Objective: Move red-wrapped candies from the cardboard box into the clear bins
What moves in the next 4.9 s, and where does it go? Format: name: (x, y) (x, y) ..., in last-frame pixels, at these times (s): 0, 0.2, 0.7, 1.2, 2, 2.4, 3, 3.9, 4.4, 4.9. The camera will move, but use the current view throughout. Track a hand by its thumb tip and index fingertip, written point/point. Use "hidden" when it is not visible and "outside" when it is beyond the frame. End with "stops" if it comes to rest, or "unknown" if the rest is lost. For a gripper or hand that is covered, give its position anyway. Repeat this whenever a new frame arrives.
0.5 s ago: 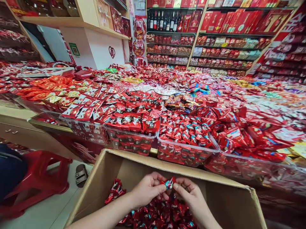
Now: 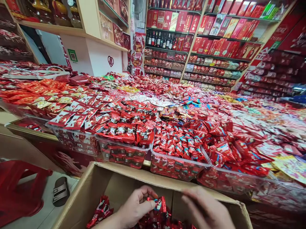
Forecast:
red-wrapped candy with blue and white print: (159, 204) (161, 206) (160, 207) (161, 208) (183, 167) (196, 148) (195, 151) hidden hidden hidden
left hand: (156, 203)/(157, 198) (156, 208)/(157, 202) (157, 209)/(158, 203) (157, 210)/(158, 204) (183, 170)/(183, 161) (195, 153)/(202, 150) (192, 152)/(196, 151) (190, 150)/(199, 149) unknown
right hand: (186, 197)/(181, 189) (203, 155)/(196, 153) (202, 149)/(199, 153) (208, 151)/(204, 155) (212, 155)/(207, 159) (211, 153)/(204, 155) (212, 153)/(204, 154) (211, 208)/(204, 209) unknown

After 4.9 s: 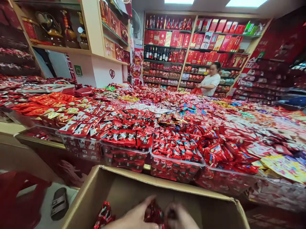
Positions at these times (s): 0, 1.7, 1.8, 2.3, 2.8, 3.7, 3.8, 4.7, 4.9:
red-wrapped candy with blue and white print: hidden (197, 172) (195, 157) (184, 152) (185, 155) hidden hidden hidden hidden
red-wrapped candy with blue and white print: hidden hidden hidden hidden hidden hidden hidden (182, 182) (181, 149)
left hand: (157, 227)/(158, 197) (159, 208)/(155, 207) (158, 208)/(154, 207) (158, 208)/(153, 208) (157, 208)/(154, 207) (158, 208)/(154, 207) (158, 202)/(155, 204) (168, 211)/(166, 213) (164, 205)/(161, 208)
right hand: (164, 216)/(166, 218) (194, 179)/(193, 174) (193, 164)/(191, 156) (184, 154)/(181, 156) (187, 153)/(185, 155) (186, 150)/(183, 150) (186, 153)/(183, 154) (183, 187)/(181, 183) (185, 152)/(185, 150)

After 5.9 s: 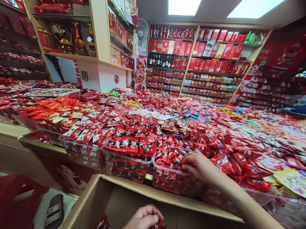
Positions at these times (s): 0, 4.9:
left hand: (159, 217)/(161, 222) (157, 224)/(153, 227)

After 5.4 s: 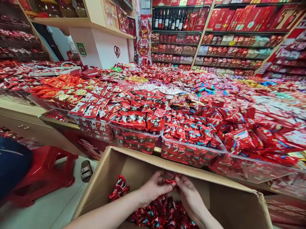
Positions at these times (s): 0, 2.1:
right hand: (177, 177)/(171, 175) (175, 128)/(176, 131)

